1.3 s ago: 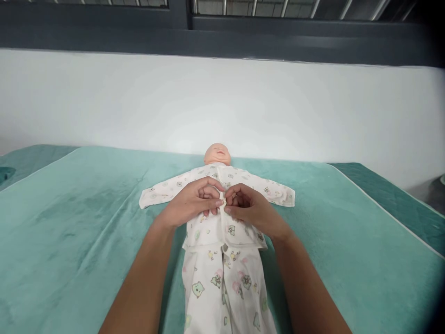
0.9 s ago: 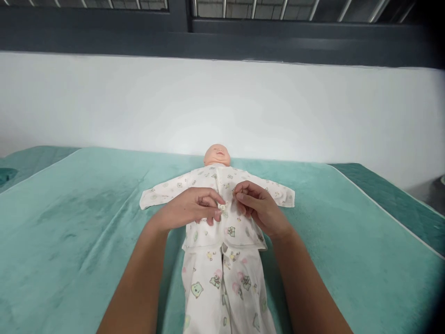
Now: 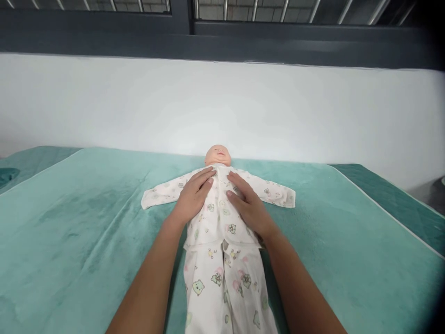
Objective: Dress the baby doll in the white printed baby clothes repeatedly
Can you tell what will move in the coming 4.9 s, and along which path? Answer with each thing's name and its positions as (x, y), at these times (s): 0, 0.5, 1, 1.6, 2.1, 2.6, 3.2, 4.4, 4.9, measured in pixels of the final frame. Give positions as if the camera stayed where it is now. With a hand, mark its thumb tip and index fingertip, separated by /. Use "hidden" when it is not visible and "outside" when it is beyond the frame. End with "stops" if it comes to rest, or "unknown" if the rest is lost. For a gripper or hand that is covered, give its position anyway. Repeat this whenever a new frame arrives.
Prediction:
white bear-print baby pants: (227, 289) (227, 289) (227, 289) (227, 289) (227, 289) (227, 286) (225, 263) stops
left hand: (214, 180)/(220, 172) (215, 178)/(221, 170) (214, 176)/(222, 169) (150, 212)/(146, 196) outside/(199, 310) outside (194, 234)/(194, 216) unknown
right hand: (229, 193)/(227, 177) (230, 192)/(229, 177) (227, 176)/(220, 170) (283, 214)/(286, 199) outside/(267, 329) outside (256, 206)/(252, 211) (288, 292)/(282, 270) (289, 295)/(285, 269)

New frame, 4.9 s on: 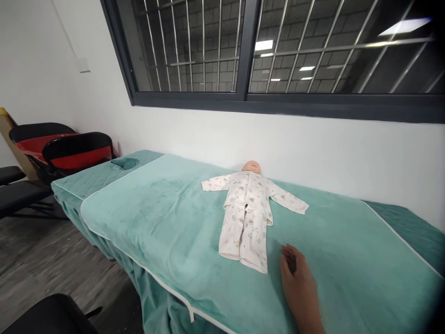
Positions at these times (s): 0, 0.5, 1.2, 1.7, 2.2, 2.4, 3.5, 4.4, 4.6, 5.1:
white teal-print baby garment: hidden (183, 238) (253, 208) (323, 243) (333, 244) stops
right hand: (283, 255)/(286, 248) (271, 252)/(272, 235) (267, 221)/(277, 201) (310, 236)/(318, 216) (252, 170)/(255, 172) (249, 171)/(255, 174) (260, 179)/(255, 175) (255, 179)/(254, 179) stops

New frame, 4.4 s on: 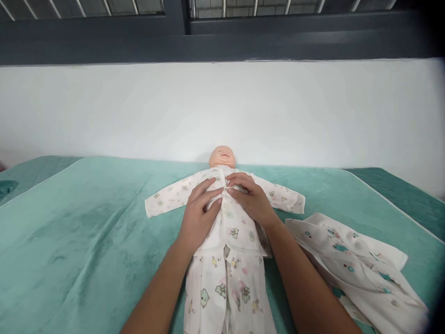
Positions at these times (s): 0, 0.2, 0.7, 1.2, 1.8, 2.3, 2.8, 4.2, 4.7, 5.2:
white bear-print baby shirt: (228, 215) (228, 216) (224, 217) (222, 218) (224, 218) (225, 218) (224, 220) (181, 223) (182, 218) (182, 215)
left hand: (219, 200)/(226, 190) (219, 199)/(224, 191) (218, 199)/(224, 192) (217, 198)/(223, 193) (218, 199)/(222, 190) (222, 204)/(227, 202) (222, 207)/(227, 208) (188, 190)/(198, 179) (182, 192)/(186, 179) (182, 188)/(185, 180)
right hand: (231, 189)/(229, 189) (232, 191)/(227, 193) (233, 192)/(226, 195) (230, 192)/(224, 194) (230, 192)/(222, 194) (236, 188)/(232, 189) (231, 206)/(232, 204) (248, 183)/(245, 174) (225, 196)/(224, 176) (190, 190)/(191, 189)

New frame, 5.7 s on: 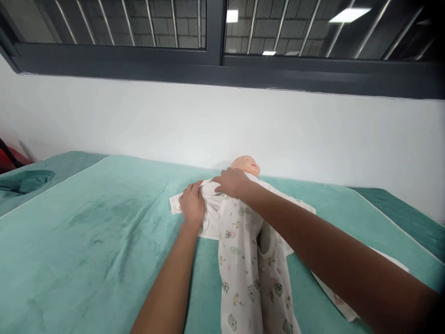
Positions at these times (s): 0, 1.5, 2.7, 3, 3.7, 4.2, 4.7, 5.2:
baby doll: (246, 198) (247, 202) (228, 195) (227, 196) (230, 197) (235, 200) stops
white bear-print baby shirt: (211, 210) (283, 222) (272, 220) (275, 220) (280, 225) (288, 219) stops
white bear-print baby pants: (254, 274) (254, 274) (254, 274) (254, 274) (254, 274) (254, 274) (251, 264) (252, 272)
left hand: (198, 191)/(202, 182) (209, 194)/(213, 179) (255, 181)/(258, 178) (254, 181)/(257, 178) (268, 192)/(268, 189) (237, 190)/(230, 181) (246, 199)/(242, 193) (247, 201)/(243, 202)
right hand: (216, 189)/(216, 184) (283, 193)/(278, 186) (293, 194)/(289, 187) (295, 193)/(298, 188) (308, 188)/(314, 185) (253, 193)/(250, 185) (247, 207)/(252, 191) (243, 210)/(256, 207)

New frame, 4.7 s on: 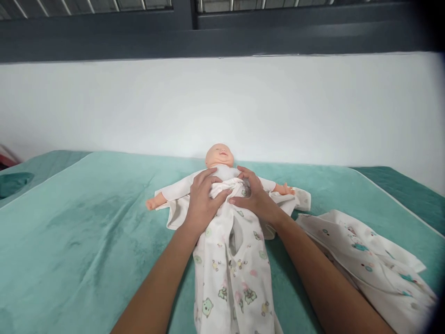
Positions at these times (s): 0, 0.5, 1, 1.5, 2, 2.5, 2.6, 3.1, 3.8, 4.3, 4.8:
white bear-print baby pants: (232, 262) (232, 271) (234, 291) (235, 301) (237, 314) (238, 332) (237, 320) outside hidden hidden hidden
left hand: (228, 190)/(224, 184) (229, 193)/(225, 195) (212, 198)/(208, 205) (200, 258)/(197, 228) (192, 264)/(198, 253) outside/(211, 284) outside/(219, 295) outside unknown
right hand: (230, 199)/(237, 181) (225, 203)/(240, 198) (238, 205)/(252, 210) (260, 261)/(262, 229) (282, 277)/(283, 281) outside/(261, 282) outside/(262, 287) outside unknown

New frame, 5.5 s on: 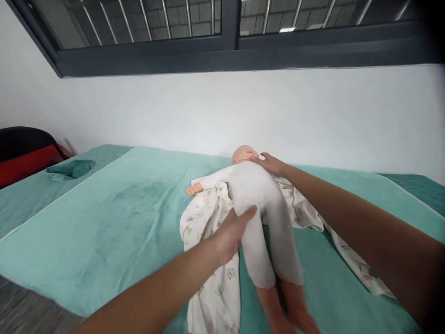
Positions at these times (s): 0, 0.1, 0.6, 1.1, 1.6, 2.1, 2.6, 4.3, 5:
baby doll: (254, 188) (250, 188) (183, 173) (171, 174) stops
white bear-print baby shirt: (298, 206) (298, 206) (298, 206) (298, 206) (288, 224) (284, 261) outside outside hidden
white bear-print baby pants: (211, 255) (211, 255) (211, 255) (211, 255) (233, 265) outside outside outside hidden
left hand: (255, 207)/(257, 205) (255, 207)/(254, 201) (167, 185)/(172, 181) (145, 193)/(148, 177) (232, 221)/(240, 197) (284, 318)/(256, 267) outside outside unknown
right hand: (252, 158)/(259, 156) (248, 156)/(255, 158) (190, 149)/(204, 145) (207, 158)/(215, 163) (242, 222)/(246, 216) outside/(281, 258) outside outside outside

